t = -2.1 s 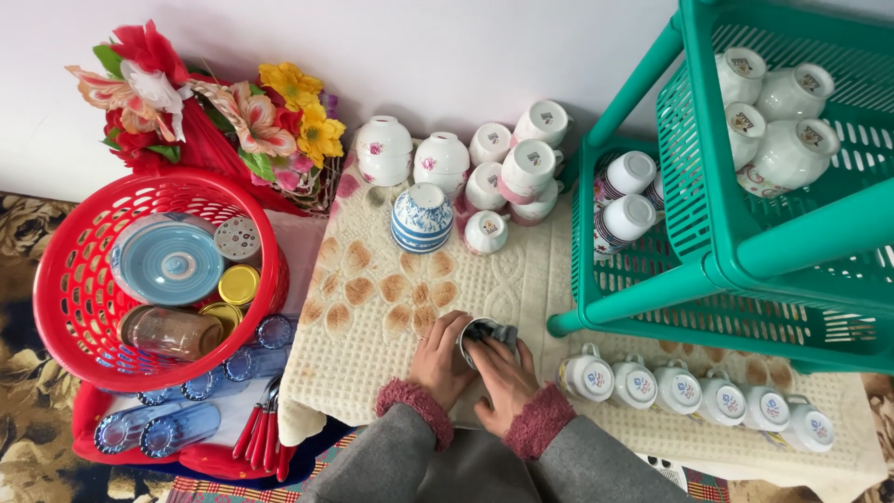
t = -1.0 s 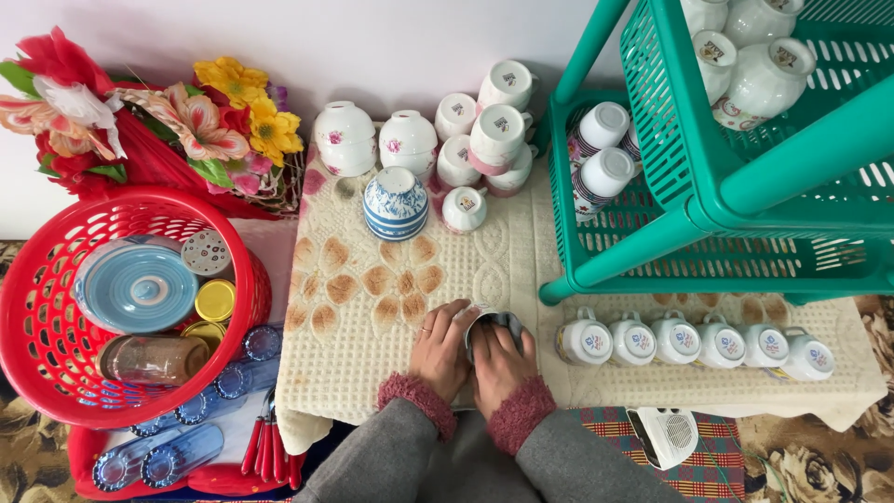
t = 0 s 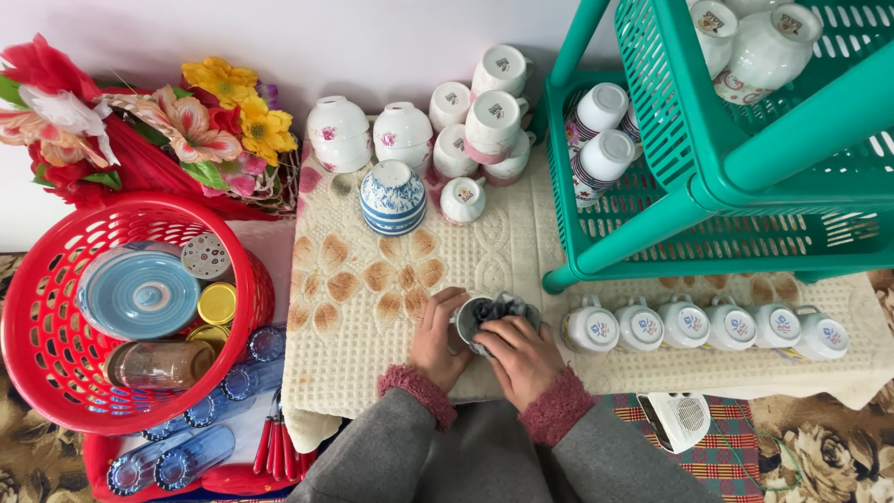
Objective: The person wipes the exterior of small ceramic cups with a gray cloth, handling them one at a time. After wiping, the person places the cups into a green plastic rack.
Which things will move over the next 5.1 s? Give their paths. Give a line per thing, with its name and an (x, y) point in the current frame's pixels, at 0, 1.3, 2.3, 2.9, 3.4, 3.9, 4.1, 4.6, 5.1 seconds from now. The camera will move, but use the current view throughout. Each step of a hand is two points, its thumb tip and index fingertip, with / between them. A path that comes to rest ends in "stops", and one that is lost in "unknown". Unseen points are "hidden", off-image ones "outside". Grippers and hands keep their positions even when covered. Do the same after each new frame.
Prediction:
gray cloth: (506, 316) (498, 314) (532, 326) (495, 322) (499, 321) (498, 317) (503, 314) (531, 333) (512, 313)
left hand: (480, 341)/(471, 299) (486, 336)/(463, 292) (482, 343)/(469, 295) (461, 337)/(471, 295) (461, 334)/(471, 294) (459, 334)/(473, 296) (457, 334)/(475, 297) (484, 342)/(467, 298) (455, 325)/(472, 300)
right hand: (488, 351)/(478, 338) (494, 341)/(488, 329) (534, 344)/(529, 317) (487, 368)/(468, 319) (481, 380)/(467, 316) (487, 372)/(464, 310) (491, 372)/(473, 315) (536, 363)/(532, 309) (482, 356)/(471, 331)

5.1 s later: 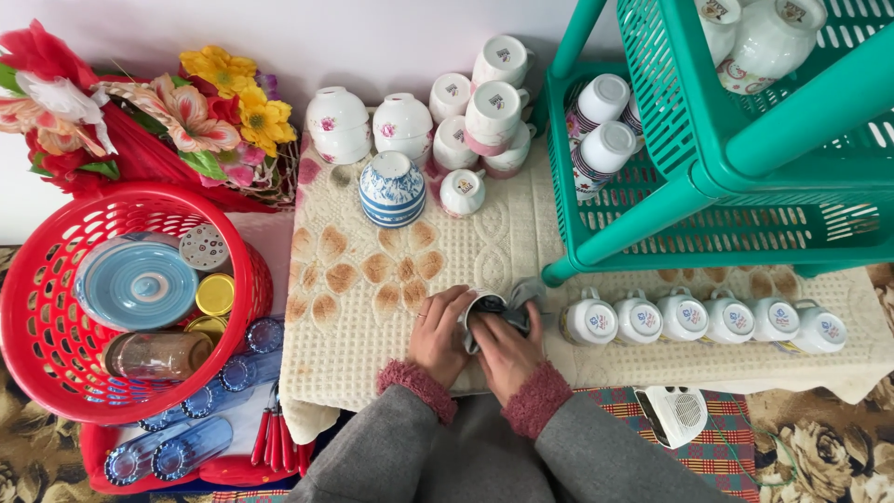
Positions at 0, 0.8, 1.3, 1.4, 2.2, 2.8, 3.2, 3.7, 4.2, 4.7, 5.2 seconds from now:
white teacup with pink floral pattern: (482, 313) (470, 318) (485, 303) (491, 307) (482, 321) (476, 324) (471, 322) (448, 324) (443, 325) (452, 326) (490, 337)
gray cloth: (511, 307) (502, 321) (514, 326) (524, 322) (501, 325) (509, 317) (482, 333) (475, 335) (464, 313) (483, 318) (519, 299)
left hand: (454, 320)/(472, 294) (442, 296)/(458, 330) (492, 331)/(472, 279) (500, 339)/(500, 298) (461, 310)/(480, 325) (466, 315)/(474, 301) (439, 299)/(474, 351) (426, 297)/(462, 306) (427, 293)/(473, 333) (433, 294)/(469, 325) (473, 332)/(488, 309)
right hand: (481, 350)/(470, 325) (482, 353)/(465, 339) (499, 309)/(494, 323) (511, 286)/(507, 315) (493, 342)/(487, 338) (503, 324)/(488, 328) (481, 347)/(471, 338) (484, 356)/(466, 349) (465, 378)/(447, 338) (474, 371)/(454, 341) (537, 316)/(520, 330)

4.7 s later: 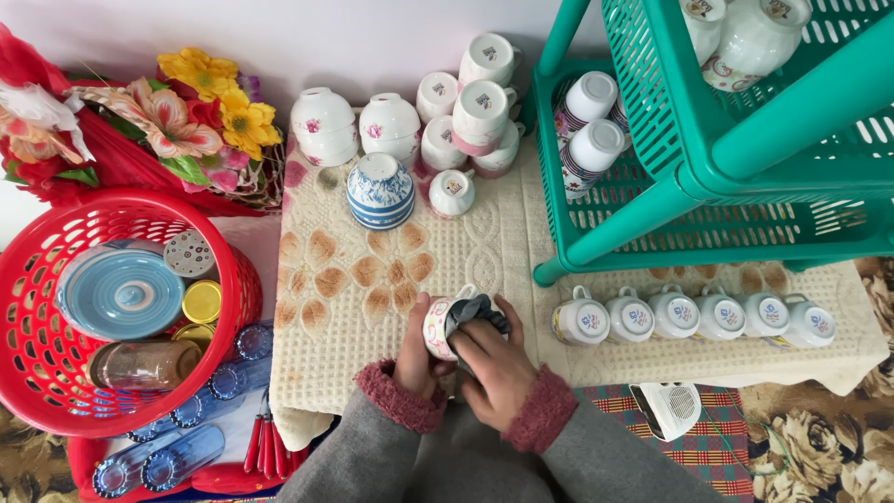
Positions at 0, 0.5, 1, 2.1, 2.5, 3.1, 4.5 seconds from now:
white teacup with pink floral pattern: (444, 327) (483, 337) (479, 339) (466, 333) (465, 323) (463, 328) (450, 320)
gray cloth: (475, 319) (512, 298) (503, 300) (497, 318) (469, 300) (473, 303) (464, 311)
left hand: (425, 294)/(462, 326) (465, 333)/(480, 309) (501, 366)/(472, 320) (493, 353)/(461, 273) (479, 347)/(460, 319) (481, 352)/(464, 321) (466, 342)/(463, 329)
right hand: (467, 372)/(446, 342) (529, 315)/(513, 329) (500, 302)/(504, 300) (460, 335)/(466, 288) (467, 324)/(463, 279) (484, 303)/(462, 270) (461, 320)/(445, 291)

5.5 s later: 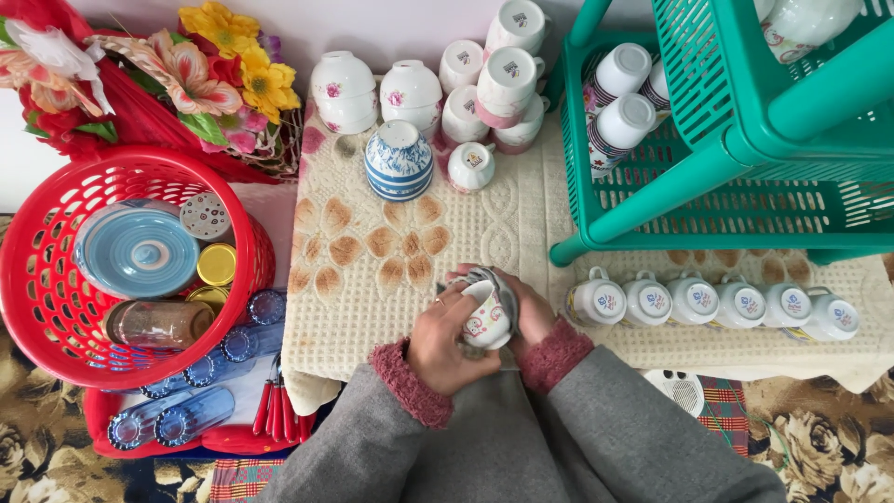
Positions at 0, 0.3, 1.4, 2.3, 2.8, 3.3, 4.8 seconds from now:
white teacup with pink floral pattern: (485, 316) (494, 312) (484, 320) (479, 310) (460, 301) (467, 282) (468, 283)
gray cloth: (494, 286) (512, 290) (501, 289) (512, 282) (508, 300) (505, 274) (504, 285)
left hand: (503, 344)/(484, 319) (496, 340)/(496, 291) (509, 343)/(481, 322) (499, 331)/(476, 311) (498, 327)/(452, 305) (461, 294)/(464, 295) (472, 298)/(465, 298)
right hand: (490, 269)/(460, 258) (504, 270)/(481, 255) (497, 277)/(464, 260) (499, 278)/(488, 281) (502, 298)/(498, 273) (512, 292)/(494, 262) (505, 281)/(488, 268)

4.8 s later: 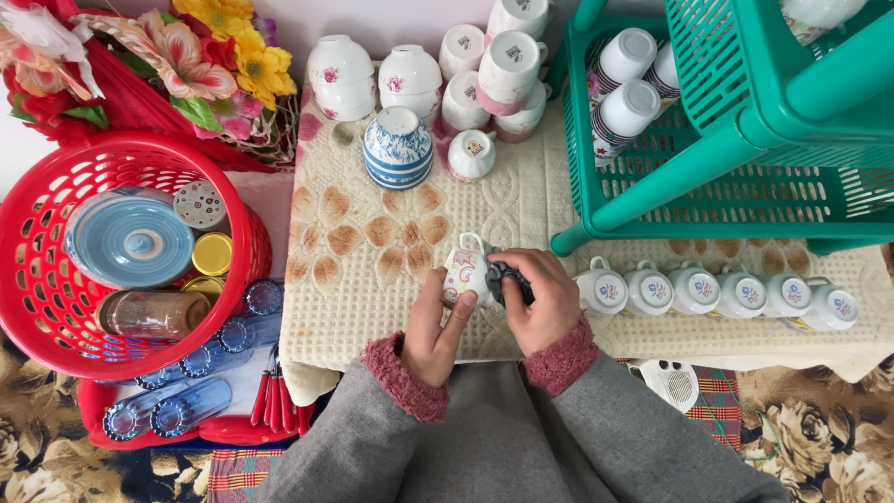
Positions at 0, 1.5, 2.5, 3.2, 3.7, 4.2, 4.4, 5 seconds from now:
white teacup with pink floral pattern: (468, 275) (446, 278) (455, 286) (462, 284) (449, 288) (450, 286) (455, 286) (446, 292)
gray cloth: (504, 277) (486, 297) (484, 281) (513, 278) (486, 293) (532, 310) (492, 308) (481, 318)
left hand: (472, 290)/(465, 290) (440, 268)/(447, 272) (455, 286)/(456, 299) (463, 302)/(457, 304) (449, 299)/(451, 309) (441, 299)/(445, 303) (457, 302)/(457, 305) (451, 307)/(451, 309)
right hand: (505, 273)/(488, 260) (481, 296)/(474, 289) (482, 286)/(484, 268) (525, 271)/(508, 251) (470, 315)/(471, 308) (505, 302)/(528, 315) (483, 317)/(494, 294) (484, 311)/(471, 307)

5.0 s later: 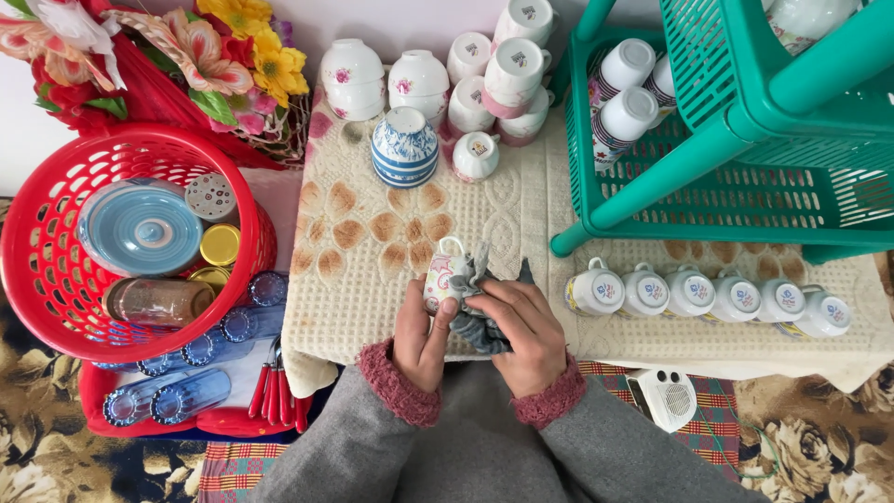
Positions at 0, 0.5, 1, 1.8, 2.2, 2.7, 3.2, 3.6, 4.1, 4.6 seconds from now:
white teacup with pink floral pattern: (447, 281) (449, 280) (453, 277) (442, 267) (455, 288) (469, 326) (463, 327) (472, 335) (455, 330) (457, 330)
gray cloth: (481, 306) (481, 313) (500, 287) (454, 288) (487, 279) (494, 295) (507, 298) (515, 298) (495, 304) (499, 316)
left hand: (452, 295)/(451, 298) (444, 295)/(448, 302) (433, 292)/(458, 299) (371, 278)/(436, 262) (415, 276)/(449, 257) (451, 291)/(457, 317) (452, 314)/(447, 332) (487, 351)/(457, 345) (486, 349)/(444, 344) (489, 351)/(446, 342)
right hand: (484, 300)/(471, 295) (468, 308)/(462, 313) (472, 329)/(473, 288) (444, 326)/(423, 323) (504, 279)/(483, 251) (504, 264)/(493, 290) (498, 285)/(485, 282) (502, 271)/(486, 296) (485, 296)/(486, 289) (478, 292)/(482, 308)

